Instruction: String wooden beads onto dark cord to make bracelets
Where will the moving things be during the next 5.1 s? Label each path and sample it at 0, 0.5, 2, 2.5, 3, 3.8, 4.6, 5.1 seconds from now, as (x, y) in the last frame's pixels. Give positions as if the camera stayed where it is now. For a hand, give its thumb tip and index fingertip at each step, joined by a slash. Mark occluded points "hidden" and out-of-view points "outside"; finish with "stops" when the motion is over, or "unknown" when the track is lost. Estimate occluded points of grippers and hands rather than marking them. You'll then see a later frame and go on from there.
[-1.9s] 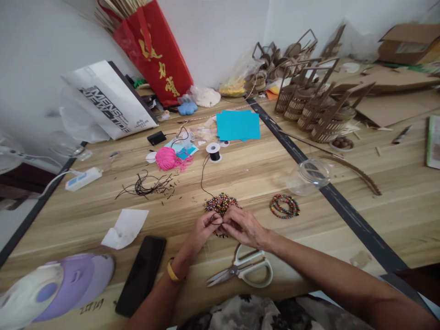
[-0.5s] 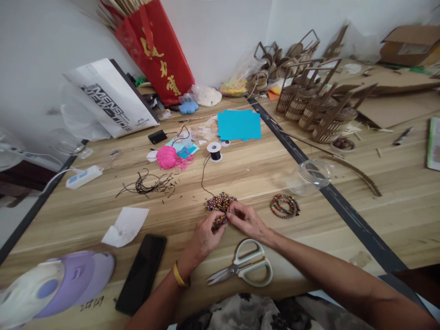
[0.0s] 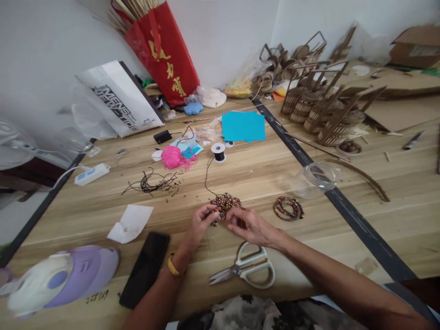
white-handled scissors: (243, 269) hidden (246, 221) (243, 224) (240, 225) (240, 226) (243, 223) (238, 214)
multicolored bead bracelet: (216, 218) (210, 215) (208, 220) (211, 227) (210, 227) (210, 226) (209, 221) (207, 218)
left hand: (220, 214)/(219, 211) (211, 208)/(213, 209) (210, 212)/(215, 211) (217, 220)/(222, 222) (217, 219)/(223, 222) (218, 219)/(221, 223) (214, 213)/(217, 213) (208, 208)/(211, 207)

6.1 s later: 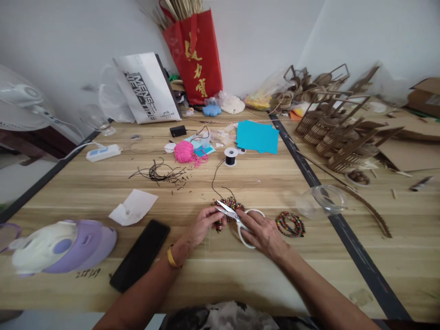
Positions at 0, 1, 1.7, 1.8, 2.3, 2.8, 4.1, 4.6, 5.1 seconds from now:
white-handled scissors: (240, 222) (240, 222) (237, 225) (235, 224) (243, 218) (243, 219) (232, 258) stops
multicolored bead bracelet: (218, 224) (218, 225) (197, 198) (191, 195) (212, 217) (215, 220) (276, 219) (292, 223) (290, 223)
left hand: (225, 214)/(227, 216) (225, 214)/(228, 216) (196, 192)/(200, 190) (189, 189)/(192, 187) (220, 222)/(219, 219) (219, 223)/(221, 226) (284, 226)/(289, 220) (299, 222)/(304, 226) (295, 209)/(298, 208)
right hand: (242, 228)/(236, 213) (240, 230)/(234, 222) (240, 233)/(231, 217) (238, 232)/(230, 215) (244, 225)/(240, 208) (245, 225)/(240, 208) (244, 261)/(238, 250) stops

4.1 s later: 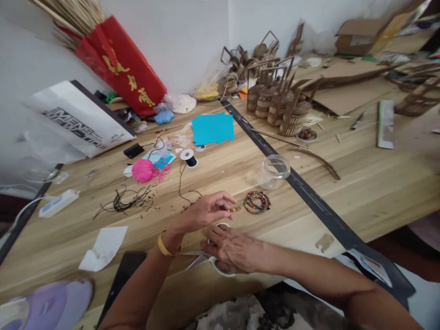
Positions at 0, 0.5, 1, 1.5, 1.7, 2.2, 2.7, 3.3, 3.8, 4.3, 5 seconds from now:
white-handled scissors: (210, 258) (213, 258) (213, 256) (208, 255) (206, 254) (198, 258) (194, 257) stops
multicolored bead bracelet: (232, 208) (257, 202) stops
long dark cord: (179, 188) (179, 188) (179, 188) (179, 188) (179, 188) (179, 188) (179, 188) (181, 195) (168, 201) (168, 200) (169, 194)
left hand: (232, 215)/(238, 206) (258, 200)/(265, 202) (250, 190)/(255, 188) (203, 204)/(206, 201) (192, 215)/(195, 211) (178, 214)/(182, 213) (177, 216)/(181, 215) (176, 217)/(181, 216) (188, 226)/(187, 212) (171, 219)/(173, 221) (167, 233)/(167, 236)
right hand: (216, 258)/(209, 250) (215, 260)/(211, 251) (215, 260)/(211, 250) (214, 264)/(207, 248) (210, 262)/(203, 245) (204, 265)/(200, 252) (198, 204)/(202, 202) (198, 199)/(203, 202) (174, 210)/(185, 212) (174, 212)/(180, 207) (165, 205)/(172, 203)

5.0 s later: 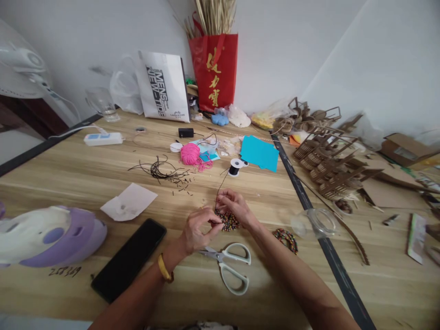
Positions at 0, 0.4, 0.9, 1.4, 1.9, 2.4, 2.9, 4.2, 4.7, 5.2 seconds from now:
long dark cord: (219, 188) (219, 189) (215, 200) (204, 209) (205, 210) (207, 213) (210, 216) (212, 213) (208, 203) (197, 206)
left hand: (222, 224)/(221, 227) (223, 232)/(225, 233) (211, 202)/(217, 209) (210, 203)/(211, 209) (212, 207)/(209, 214) (211, 214)/(208, 224) (208, 225)/(203, 234) (204, 257)/(206, 261) (213, 203)/(209, 218) (201, 195)/(201, 202)
right hand: (218, 196)/(218, 197) (217, 198)/(216, 201) (200, 234)/(207, 246) outside (232, 167)/(239, 157) (235, 170)/(232, 157) (231, 166)/(235, 162) (219, 195)/(212, 202) (206, 205)/(203, 219) (213, 253)/(206, 278)

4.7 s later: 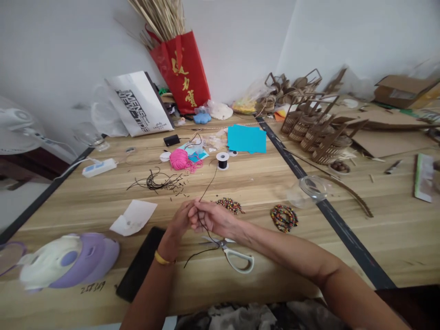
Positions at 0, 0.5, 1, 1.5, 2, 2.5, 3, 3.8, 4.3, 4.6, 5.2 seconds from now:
white-handled scissors: (230, 251) (230, 251) (230, 251) (230, 251) (230, 251) (231, 259) (233, 274) stops
long dark cord: (201, 200) (189, 205) (189, 207) (191, 195) (189, 202) (194, 192) (191, 197) (190, 204) stops
left hand: (201, 199)/(201, 213) (190, 195)/(192, 201) (187, 200)/(188, 205) (207, 204)/(212, 200) (224, 215)/(222, 220) (207, 200)/(208, 203) (222, 209)/(221, 216) (217, 239)/(205, 248) (231, 228)/(228, 221) (231, 227)/(227, 227) (234, 227)/(227, 227)
right hand: (194, 202)/(192, 215) (196, 240)/(198, 263) (233, 238)/(238, 253) (223, 226)/(227, 229) (235, 221)/(239, 222) (245, 264)/(224, 251) (232, 237)/(233, 237) (229, 221)/(233, 230) stops

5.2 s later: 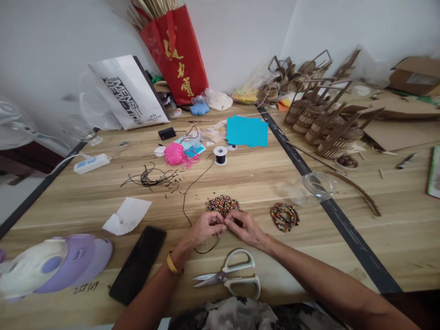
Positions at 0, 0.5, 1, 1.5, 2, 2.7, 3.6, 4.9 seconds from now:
right hand: (225, 221)/(227, 229) (240, 202)/(241, 205) (245, 213)/(243, 213) (239, 214)/(238, 215) (240, 214)/(238, 215) (237, 215)/(237, 215) (227, 224)/(228, 226) (227, 225)/(229, 225)

